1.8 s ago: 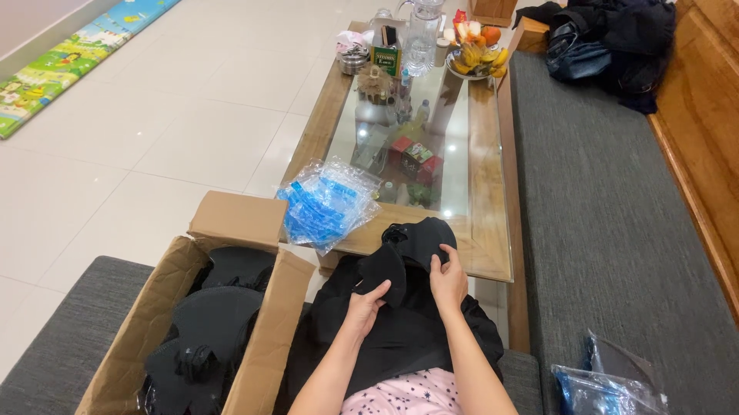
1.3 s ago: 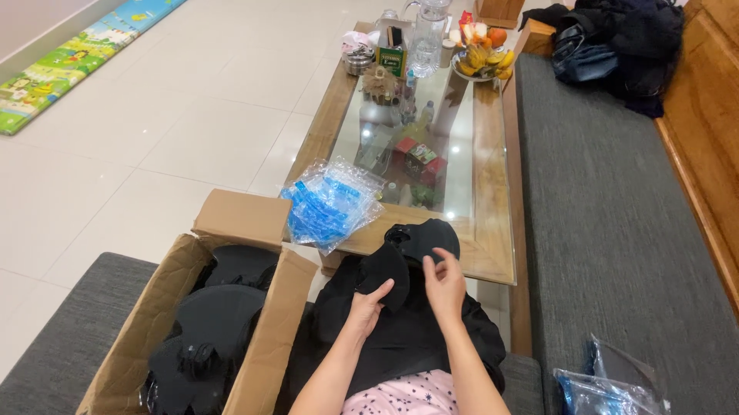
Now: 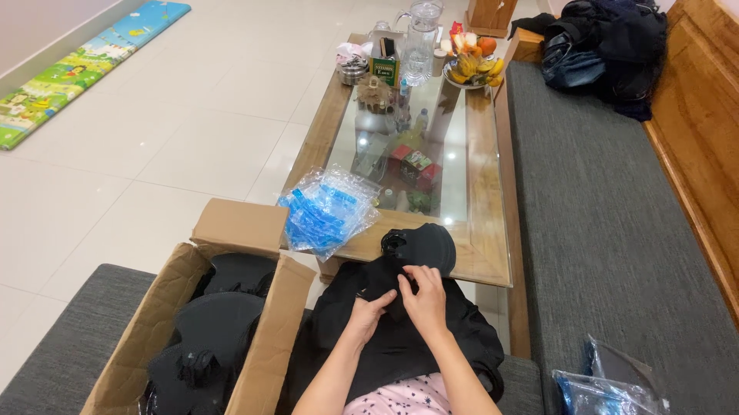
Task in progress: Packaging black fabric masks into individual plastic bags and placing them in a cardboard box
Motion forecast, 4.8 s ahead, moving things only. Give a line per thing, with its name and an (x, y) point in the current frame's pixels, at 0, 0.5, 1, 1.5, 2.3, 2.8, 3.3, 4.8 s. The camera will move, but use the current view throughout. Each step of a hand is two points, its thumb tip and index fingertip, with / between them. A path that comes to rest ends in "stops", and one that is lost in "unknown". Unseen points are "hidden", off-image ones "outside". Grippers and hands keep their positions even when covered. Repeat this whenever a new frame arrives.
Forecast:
small bunch of black fabric masks: (382, 280) (380, 274) (365, 275) (376, 278) stops
left hand: (399, 291)/(389, 276) (392, 286)/(379, 281) (375, 279)/(368, 282) (386, 285)/(378, 279) (391, 285)/(384, 281) (394, 288)/(380, 283) (392, 286)/(373, 283) (395, 288)/(381, 281)
right hand: (400, 277)/(402, 272) (404, 277)/(403, 270) (437, 260)/(440, 255) (439, 264)/(447, 255) (438, 263)/(441, 254) (427, 264)/(425, 259) (401, 282)/(401, 276) (403, 275)/(400, 268)

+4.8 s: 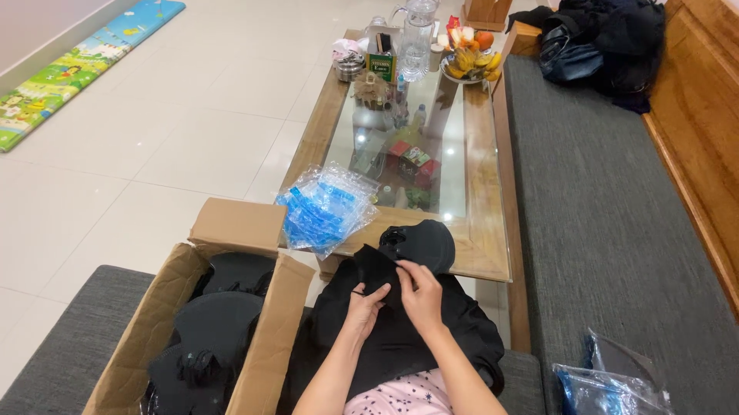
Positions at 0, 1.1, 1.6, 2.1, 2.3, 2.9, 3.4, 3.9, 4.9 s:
small bunch of black fabric masks: (376, 271) (375, 274) (378, 274) (380, 275) (381, 274) (378, 273) (380, 264) (421, 243) hidden
left hand: (392, 283)/(379, 276) (383, 284)/(371, 280) (388, 283)/(379, 277) (389, 286)/(385, 278) (389, 287)/(383, 278) (388, 284)/(381, 283) (391, 287)/(379, 275) (390, 287)/(380, 272) (416, 251)/(415, 212)
right hand: (400, 270)/(397, 263) (436, 259)/(439, 248) (434, 259)/(438, 249) (434, 259)/(437, 248) (432, 261)/(436, 247) (392, 284)/(392, 280) (399, 266)/(398, 258) (437, 252)/(446, 245) (423, 250)/(436, 236)

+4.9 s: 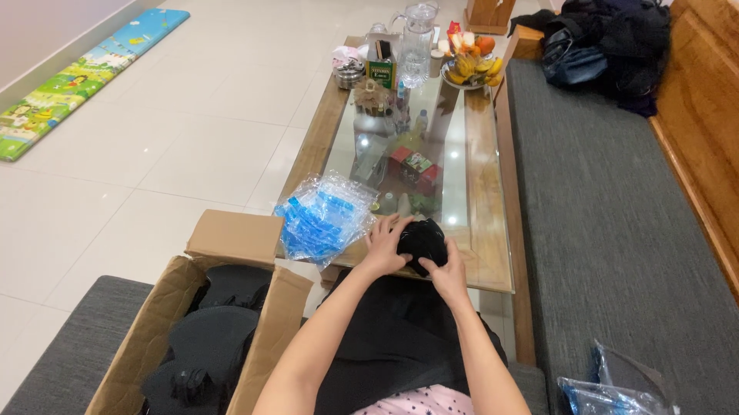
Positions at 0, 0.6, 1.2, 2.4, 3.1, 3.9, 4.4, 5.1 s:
stack of black fabric masks: (421, 243) (422, 250) (423, 252) (425, 251) (408, 269) (400, 287) (409, 286) (426, 284)
left hand: (411, 258)/(411, 218) (415, 263)/(415, 236) (413, 265)/(418, 234) (412, 261)/(419, 237) (397, 257)/(376, 243) (382, 257)/(390, 270) (354, 238)/(341, 213) (362, 242)/(369, 233)
right hand: (419, 258)/(432, 243) (420, 260)/(430, 247) (420, 264)/(433, 239) (418, 258)/(432, 238) (408, 271)/(418, 260) (396, 290)/(408, 270) (409, 288)/(418, 271) (425, 287)/(437, 271)

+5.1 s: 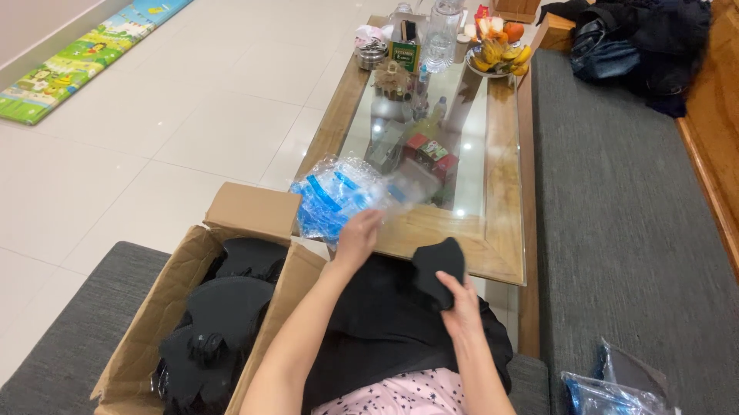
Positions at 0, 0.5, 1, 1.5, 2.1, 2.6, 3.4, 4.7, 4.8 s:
stack of black fabric masks: (439, 270) (477, 264) (459, 247) (451, 255) (439, 270) (441, 272) (431, 273) (400, 265) (409, 263)
clear plastic bag with blue print: (401, 191) (409, 237) (407, 237) (419, 225) (403, 242) (397, 251) (407, 252) (400, 262) (409, 263)
left hand: (376, 225)/(383, 216) (419, 258)/(419, 244) (428, 248)/(426, 248) (431, 259)/(430, 258) (419, 263)/(406, 249) (416, 267)/(419, 263) (416, 263)/(394, 250) (398, 263)/(402, 261) (403, 262)/(405, 255)
right hand: (437, 272)/(449, 258) (466, 267)/(486, 259) (453, 251)/(477, 242) (440, 258)/(454, 249) (431, 267)/(441, 257) (434, 271)/(450, 259) (438, 267)/(443, 264) (425, 276)/(477, 246) (416, 277)/(457, 248)

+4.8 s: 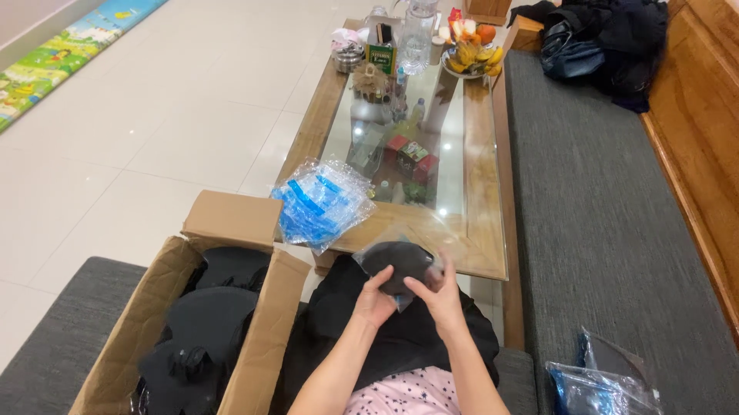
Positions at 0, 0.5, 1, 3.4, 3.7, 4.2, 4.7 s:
stack of black fabric masks: (398, 265) (426, 243) (430, 240) hidden (592, 371) stops
clear plastic bag with blue print: (398, 265) (426, 241) (431, 237) hidden (592, 369) stops
left hand: (392, 264)/(393, 257) (418, 253)/(418, 224) (420, 244)/(418, 223) (381, 291)/(384, 273) (376, 305)/(377, 284) (197, 287)/(176, 265) (207, 296)/(172, 281)
right hand: (405, 279)/(444, 248) (428, 253)/(444, 217) (430, 248)/(449, 215) unknown

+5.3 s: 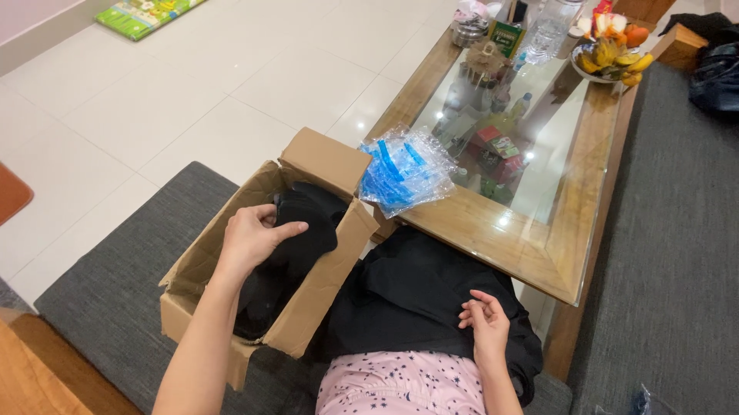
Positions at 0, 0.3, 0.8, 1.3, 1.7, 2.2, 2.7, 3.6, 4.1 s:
stack of black fabric masks: (305, 225) (407, 215) (494, 235) (488, 236) (489, 236) (478, 232) (445, 252) (436, 253) (436, 250)
left hand: (306, 225)/(274, 225) (406, 225)/(405, 197) (486, 243)/(497, 217) (470, 239)/(487, 215) (474, 245)/(490, 219) (471, 272)/(456, 250) (451, 265)/(451, 262) (445, 265)/(443, 259) (443, 265)/(442, 261)
right hand: (472, 302)/(472, 294) (456, 274)/(474, 251) (490, 242)/(504, 229) (487, 243)/(498, 235) (487, 244)/(495, 236) (480, 241)/(492, 236) (459, 264)/(471, 250) (455, 272)/(466, 254) (452, 270)/(455, 262)

